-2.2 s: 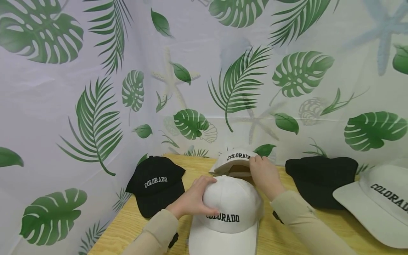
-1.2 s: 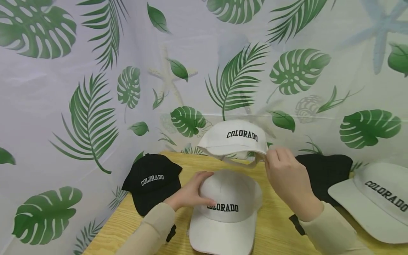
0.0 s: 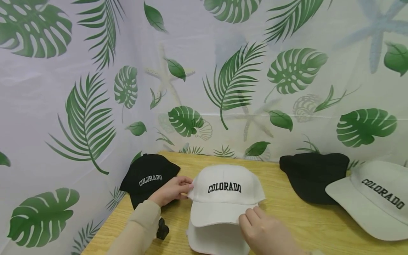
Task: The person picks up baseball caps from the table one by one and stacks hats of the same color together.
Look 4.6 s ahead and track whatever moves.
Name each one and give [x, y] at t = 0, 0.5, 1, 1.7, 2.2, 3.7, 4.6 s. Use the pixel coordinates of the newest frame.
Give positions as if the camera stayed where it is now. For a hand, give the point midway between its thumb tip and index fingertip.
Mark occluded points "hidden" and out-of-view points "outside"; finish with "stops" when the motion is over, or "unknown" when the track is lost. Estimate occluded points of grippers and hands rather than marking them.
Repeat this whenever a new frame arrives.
white COLORADO baseball cap: [226, 193] [225, 202] [224, 207] stops
left hand: [202, 180] [203, 182] [203, 182] [203, 184] [201, 184] [209, 169] [209, 170]
right hand: [248, 216] [236, 230] [230, 240] [244, 207] [257, 182] [250, 176] [253, 178]

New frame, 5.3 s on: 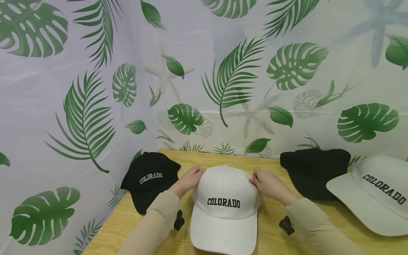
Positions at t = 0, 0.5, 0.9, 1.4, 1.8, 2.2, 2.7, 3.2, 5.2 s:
white COLORADO baseball cap: [226, 206] [226, 205] [225, 205] [224, 204] [214, 203] stops
left hand: [211, 169] [211, 169] [211, 168] [210, 168] [203, 167] [216, 168] [221, 175] stops
right hand: [254, 176] [233, 234] [232, 237] [234, 235] [225, 232] [224, 234] [225, 234] [241, 207] unknown

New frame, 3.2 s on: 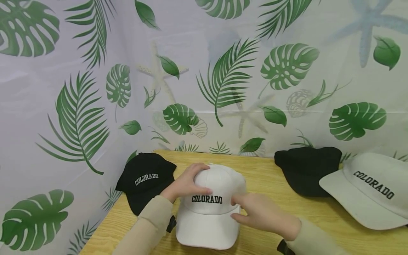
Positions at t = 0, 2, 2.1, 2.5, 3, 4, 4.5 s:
white COLORADO baseball cap: [370, 188] [370, 188] [370, 188] [374, 185] [378, 183] [282, 192] [233, 206]
left hand: [217, 174] [217, 174] [214, 170] [208, 167] [202, 164] stops

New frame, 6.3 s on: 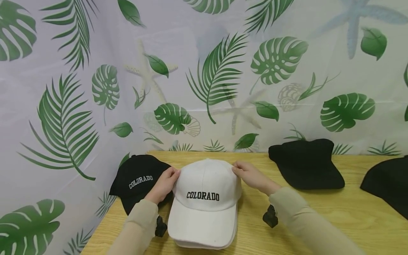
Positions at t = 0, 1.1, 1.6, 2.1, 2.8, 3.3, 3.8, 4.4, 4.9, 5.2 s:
left hand: [188, 170] [207, 177] [210, 182] [209, 180] [209, 193] [202, 181] [203, 182] [193, 169] stops
right hand: [237, 166] [218, 167] [214, 184] [214, 184] [214, 195] [226, 175] [228, 175] [242, 165] stops

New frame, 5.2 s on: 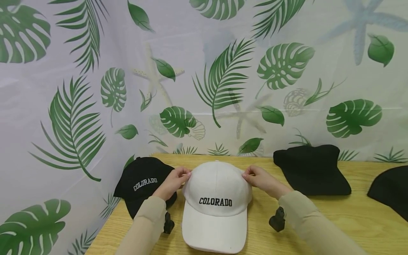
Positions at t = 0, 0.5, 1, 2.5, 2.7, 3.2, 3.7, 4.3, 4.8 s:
left hand: [199, 171] [196, 171] [197, 175] [199, 188] [198, 192] [207, 211] [201, 213] [201, 210] [199, 202]
right hand: [246, 172] [247, 171] [248, 174] [244, 185] [244, 189] [246, 206] [243, 211] [242, 213] [249, 203]

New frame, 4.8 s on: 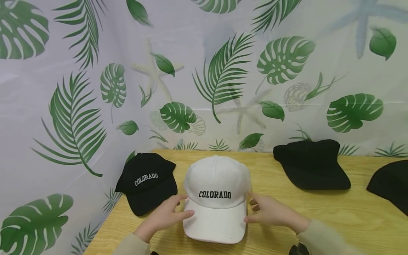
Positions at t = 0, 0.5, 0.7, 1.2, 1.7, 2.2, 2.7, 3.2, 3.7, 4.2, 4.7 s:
plain black baseball cap: [312, 164] [312, 164] [312, 164] [312, 164] [312, 164] [312, 164] [313, 164] [316, 160] [306, 154] [307, 151] [295, 165]
left hand: [199, 197] [212, 180] [217, 179] [224, 179] [232, 184] [256, 183] [261, 183] [264, 184] [277, 175] [246, 153] [251, 153]
right hand: [248, 198] [269, 179] [274, 176] [280, 173] [313, 168] [314, 181] [311, 184] [320, 172] [332, 164] [340, 175] [335, 185]

